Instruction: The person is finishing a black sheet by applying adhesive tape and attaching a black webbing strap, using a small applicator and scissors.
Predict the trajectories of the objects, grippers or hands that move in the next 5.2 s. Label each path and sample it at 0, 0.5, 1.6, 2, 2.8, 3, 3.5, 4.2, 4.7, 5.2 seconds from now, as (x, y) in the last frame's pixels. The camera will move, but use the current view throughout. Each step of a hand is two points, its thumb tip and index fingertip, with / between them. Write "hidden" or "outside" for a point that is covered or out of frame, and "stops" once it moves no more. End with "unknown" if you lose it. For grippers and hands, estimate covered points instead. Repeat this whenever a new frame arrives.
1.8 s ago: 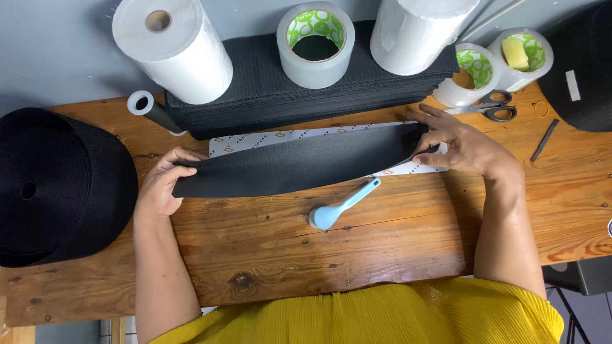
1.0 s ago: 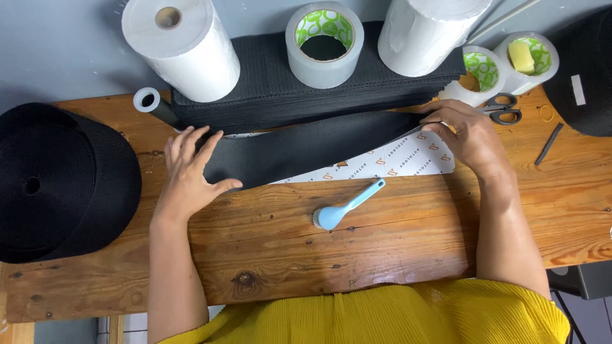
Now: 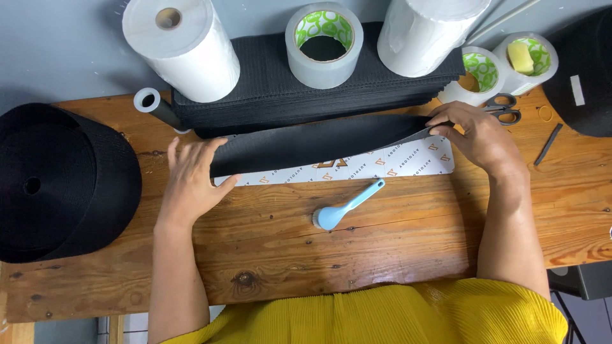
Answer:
black webbing sheet: (320, 145) (329, 145) (327, 148) (319, 150) (322, 152) (320, 151) (321, 152) stops
left hand: (239, 175)/(225, 141) (232, 168)/(236, 141) (251, 167)/(243, 155) (253, 178)/(251, 141) (254, 169)/(248, 152) (252, 167)/(248, 154) (255, 166)/(249, 159) (251, 171)/(250, 147) (261, 181)/(260, 145) (275, 168)/(274, 150)
right hand: (433, 129)/(430, 124) (419, 160)/(407, 114) (403, 146)/(404, 126) (392, 137)/(391, 135) (385, 149)/(387, 129) (382, 147)/(382, 135) (389, 144)/(386, 138) (387, 155)/(384, 129) (375, 165)/(369, 130) (360, 159)/(360, 140)

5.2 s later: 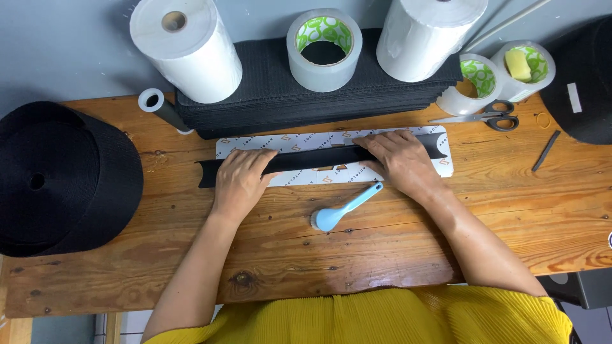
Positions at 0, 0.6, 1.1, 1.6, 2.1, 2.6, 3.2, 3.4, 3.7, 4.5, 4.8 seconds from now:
black webbing sheet: (320, 159) (321, 159) (323, 156) (322, 152) (322, 153) (324, 149) (321, 150) (319, 150) (319, 154) (318, 155) (303, 151)
white label roll: (427, 34) (427, 34) (427, 34) (427, 34) (427, 34) (427, 34) (427, 34) (427, 34) (427, 34) (427, 34) (437, 20)
left hand: (276, 169)/(275, 151) (278, 170)/(275, 159) (258, 173)/(257, 145) (252, 170)/(244, 151) (235, 169)/(230, 150) (248, 165)/(235, 153) (233, 170)/(233, 142) (239, 176)/(237, 139) (254, 180)/(246, 155) (269, 176)/(262, 162) (260, 171)/(251, 157)
right hand: (360, 161)/(360, 143) (362, 156)/(365, 151) (390, 169)/(387, 130) (393, 156)/(392, 137) (407, 155)/(406, 133) (412, 144)/(426, 140) (411, 145)/(410, 136) (406, 147)/(403, 134) (408, 141)/(409, 126) (439, 92)/(471, 54) (409, 58)/outside

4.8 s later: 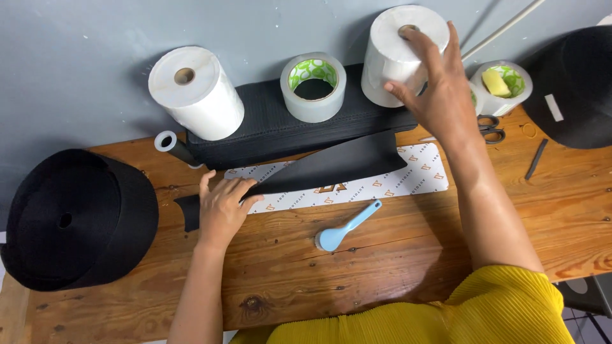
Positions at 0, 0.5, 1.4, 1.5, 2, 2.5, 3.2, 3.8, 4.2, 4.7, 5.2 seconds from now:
white label roll: (404, 54) (402, 55) (409, 54) (407, 55) (437, 88) (441, 208) (444, 205) (443, 196) stops
clear tape roll with green core: (313, 86) (313, 86) (313, 86) (313, 86) (313, 86) (313, 86) (313, 86) (313, 86) (315, 90) (283, 267) (287, 249)
left hand: (263, 195)/(254, 184) (263, 197)/(252, 173) (272, 203)/(263, 172) (270, 202)/(261, 180) (268, 197)/(263, 179) (265, 198)/(262, 180) (269, 201)/(264, 184) stops
right hand: (383, 87)/(407, 33) (384, 83)/(407, 35) (392, 80)/(416, 37) (388, 81)/(412, 38) (435, 121)/(456, 73) (459, 245)/(451, 200) (456, 242)/(458, 212) (335, 135)/(340, 95) (320, 120)/(324, 104) (313, 281)/(298, 265) (316, 261)/(303, 249)

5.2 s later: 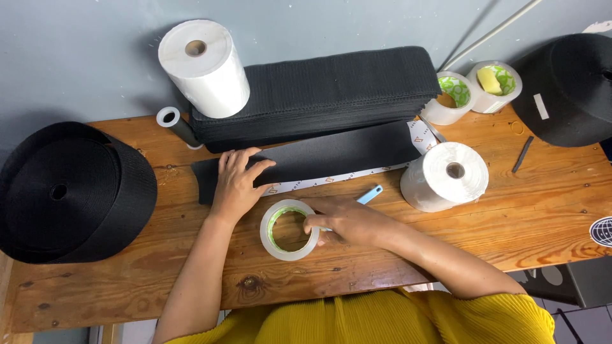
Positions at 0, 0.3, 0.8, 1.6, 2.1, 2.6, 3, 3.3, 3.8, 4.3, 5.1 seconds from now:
black webbing sheet: (310, 158) (310, 158) (308, 158) (307, 157) (305, 157) (306, 157) (303, 155) (304, 147) (353, 130) (366, 62) (386, 52)
white label roll: (205, 68) (205, 68) (205, 68) (205, 68) (205, 68) (205, 68) (205, 68) (205, 68) (205, 68) (205, 68) (169, 78)
light blue applicator brush: (360, 201) (360, 201) (347, 212) (348, 67) (340, 93) (347, 207) (350, 214) stops
left hand: (272, 182)/(271, 164) (271, 182)/(272, 164) (270, 181)/(271, 163) (273, 186)/(272, 150) (272, 184)/(271, 149) (270, 183)/(271, 150) (260, 181)/(260, 150) (255, 178)/(252, 146) (307, 149)/(327, 111) (211, 64)/(169, 28) (196, 97)/(157, 72)
right hand: (320, 241)/(307, 229) (330, 215)/(317, 196) (356, 217)/(353, 199) (361, 77)/(353, 61) (356, 96)/(348, 89) (354, 204)/(345, 202) (358, 204)/(346, 191) (410, 160)/(404, 141) (360, 163)/(356, 134) (377, 93)/(382, 76) (393, 90)/(401, 72)

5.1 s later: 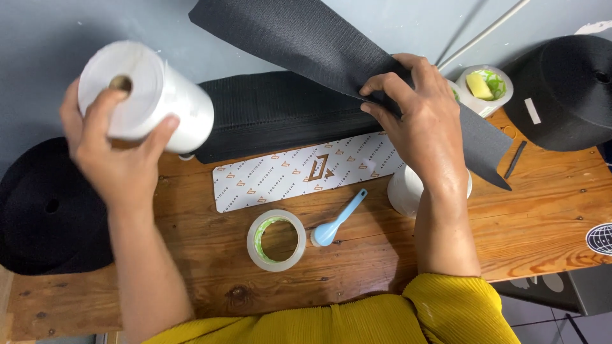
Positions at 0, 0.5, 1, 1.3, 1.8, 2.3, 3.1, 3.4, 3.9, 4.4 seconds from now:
black webbing sheet: (354, 69) (333, 90) (307, 100) (301, 92) (304, 85) (300, 82) (209, 125) (359, 47) (304, 71) (280, 88)
white label roll: (145, 98) (205, 217) (211, 229) stops
left hand: (171, 116)/(129, 95) (219, 244)/(197, 219) (216, 266)/(200, 227) (187, 149)/(152, 107) (191, 118)/(186, 104) (188, 114)/(189, 108) (171, 132)/(154, 91) (233, 163)/(207, 92) (221, 147)/(204, 94) (191, 127)/(163, 86)
right hand: (364, 105)/(369, 88) (344, 122)/(347, 107) (318, 122)/(314, 112) (309, 111)/(304, 102) (304, 98)/(299, 95) (304, 92)/(298, 92) (315, 122)/(275, 111) (367, 74)/(378, 49) (320, 94)/(330, 67) (326, 80)/(341, 64)

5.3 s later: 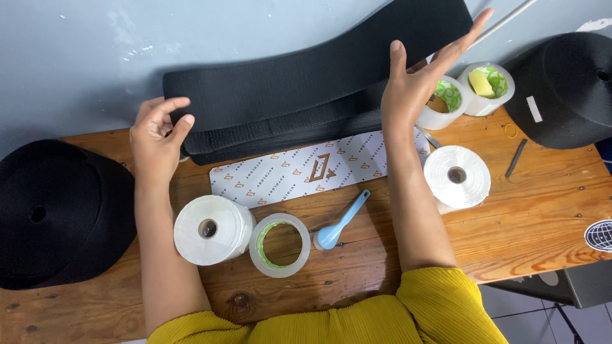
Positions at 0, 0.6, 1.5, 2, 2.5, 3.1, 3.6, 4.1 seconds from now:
black webbing sheet: (320, 76) (319, 80) (320, 86) (307, 92) (302, 91) (300, 95) (295, 92) (296, 91)
left hand: (189, 117)/(188, 103) (213, 153)/(199, 114) (208, 134)/(196, 108) (206, 136)/(196, 109) (205, 136)/(197, 111) (205, 137)/(198, 111) (203, 135)/(193, 112) (199, 123)/(190, 113)
right hand: (402, 38)/(486, 23) (399, 50)/(476, 26) (396, 64)/(470, 36) (393, 86)/(465, 44) (395, 82)/(386, 50) (353, 88)/(347, 75) (308, 108)/(316, 85) (308, 108)/(316, 84)

